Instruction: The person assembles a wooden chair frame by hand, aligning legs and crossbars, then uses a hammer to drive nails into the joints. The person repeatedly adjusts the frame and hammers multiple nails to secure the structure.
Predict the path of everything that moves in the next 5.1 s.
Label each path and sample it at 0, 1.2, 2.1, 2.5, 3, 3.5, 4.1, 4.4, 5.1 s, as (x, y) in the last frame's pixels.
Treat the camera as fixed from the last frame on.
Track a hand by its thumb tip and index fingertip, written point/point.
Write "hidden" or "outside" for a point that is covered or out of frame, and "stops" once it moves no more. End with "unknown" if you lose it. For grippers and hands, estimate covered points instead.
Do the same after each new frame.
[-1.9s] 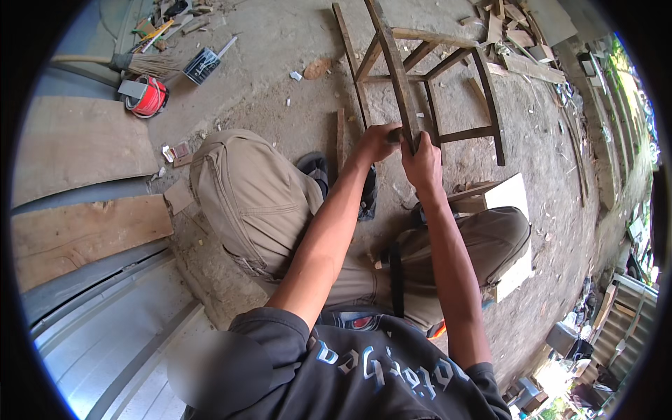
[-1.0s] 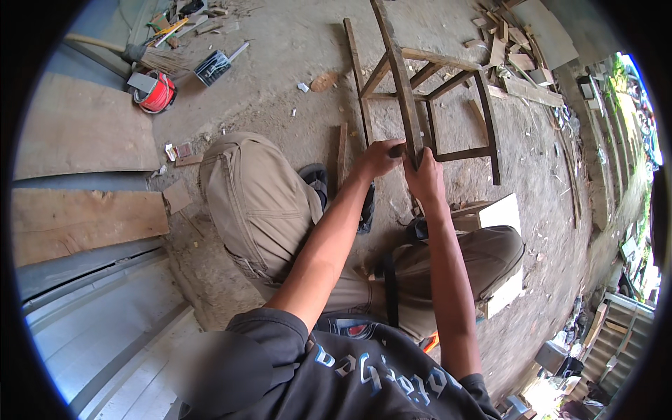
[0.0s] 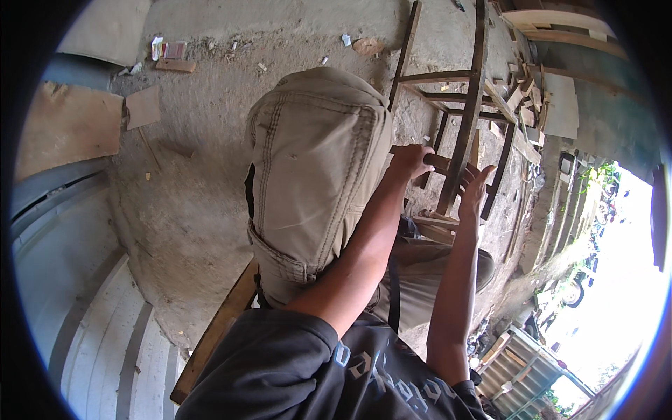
wooden chair frame: (470, 105) (468, 103) (470, 103) (469, 103) (468, 104) (465, 105) (460, 106) (464, 101) (513, 112)
short wooden crossbar: (433, 160) (430, 160) (429, 159) (428, 157) (427, 157) (419, 157) (408, 155) (421, 161) (484, 162)
left hand: (431, 169)/(432, 155) (432, 172)/(433, 155) (431, 170)/(432, 155) (430, 167)/(432, 154) (432, 168)/(432, 156) (410, 166)/(411, 148) (370, 148)/(362, 148) (374, 139)/(367, 152) (438, 114)/(432, 128)
right hand: (492, 166)/(467, 164) (442, 161)/(444, 168) (442, 161)/(444, 167) (438, 164)/(445, 169) (437, 164)/(445, 170) (436, 164)/(444, 173) (440, 162)/(442, 174) (465, 162)/(465, 175) (526, 189)/(516, 187)

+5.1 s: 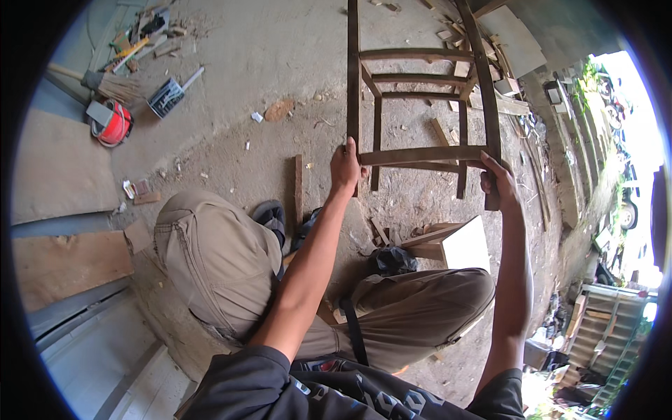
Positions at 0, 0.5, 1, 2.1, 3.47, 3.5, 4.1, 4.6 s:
wooden chair frame: (420, 82) (391, 88) (389, 112) (389, 110) stops
short wooden crossbar: (422, 154) (367, 154) (361, 155) (353, 155) (373, 144) (372, 143) (368, 141) (374, 145)
left hand: (350, 138)/(357, 152) (309, 117)/(304, 130) (320, 132)/(308, 129) (321, 134)/(315, 127) (327, 129)/(321, 128) (327, 129)/(321, 129) (317, 116)/(324, 122) (335, 121)/(330, 123)
right hand: (484, 154)/(476, 158) (427, 169)/(417, 168) (436, 174)/(406, 173) (380, 162)/(373, 162) (397, 150)/(397, 153) stops

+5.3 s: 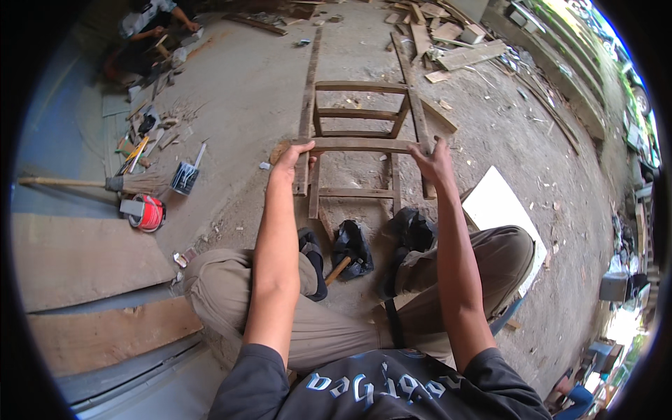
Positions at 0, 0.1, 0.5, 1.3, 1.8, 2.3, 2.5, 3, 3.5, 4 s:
left hand: (315, 141)/(314, 146) (313, 143)/(312, 146) (310, 143)/(310, 146) (306, 142)/(306, 146) (306, 143)/(306, 148) (309, 143)/(308, 148) (309, 142)/(307, 147) (357, 153)/(350, 118) (368, 159)/(370, 141) (362, 157)/(364, 140)
right hand: (412, 147)/(437, 138) (406, 157)/(426, 154) (419, 147)/(415, 162) (420, 145)/(413, 159) (415, 147)/(405, 157) (412, 151)/(406, 156) (412, 152)/(406, 156) (411, 152)/(405, 156) (414, 153)/(406, 154) (405, 152)/(402, 160)

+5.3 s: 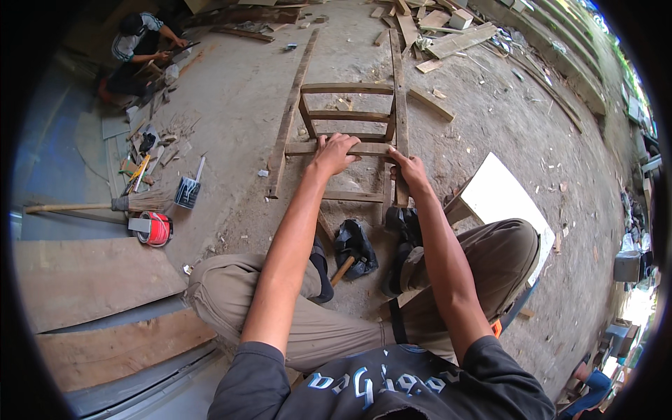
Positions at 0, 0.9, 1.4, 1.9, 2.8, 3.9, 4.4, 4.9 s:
wooden chair frame: (349, 115) (338, 78) (343, 101) (342, 119) (335, 125) stops
short wooden crossbar: (342, 148) (343, 127) (359, 169) (355, 177) (343, 180) (347, 187) stops
left hand: (359, 159)/(357, 141) (286, 142)/(297, 157) (336, 194)/(358, 192) (345, 193)/(352, 192) (353, 191)/(344, 183) (353, 197)/(345, 191) stops
right hand: (390, 148)/(388, 159) (398, 108)/(401, 120) (365, 146)/(382, 144) (349, 161)/(365, 156) (336, 167)/(359, 162) (339, 180)/(360, 170) stops

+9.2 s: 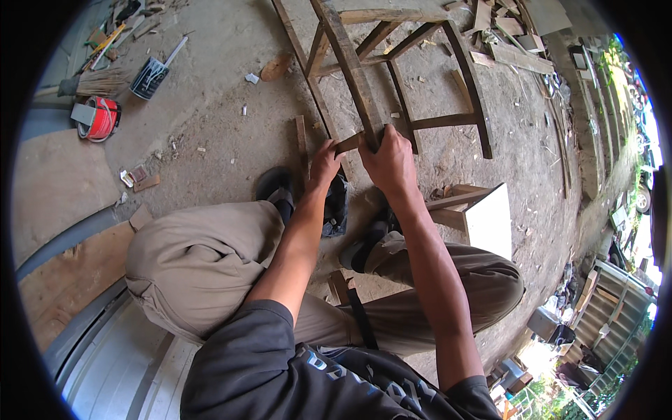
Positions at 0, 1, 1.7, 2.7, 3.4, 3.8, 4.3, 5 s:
wooden chair frame: (370, 69) (371, 68) (371, 69) (400, 76) (397, 80) (399, 83) (399, 84) (392, 82)
hammer with wooden handle: hidden hidden (316, 234) (293, 230) (299, 228) stops
left hand: (345, 153)/(340, 145) (344, 149)/(340, 140) (375, 87)/(357, 87) (376, 93)/(369, 86) (380, 96)/(375, 92) (380, 96)/(376, 90) (381, 95)/(376, 89) (375, 94)/(370, 87)
right hand: (362, 139)/(382, 142) (365, 139)/(386, 137) (359, 131)/(377, 128) (320, 200)/(323, 196) (338, 213)/(340, 203) (338, 214)/(338, 209) (338, 212)/(341, 207) (338, 214)/(344, 209)

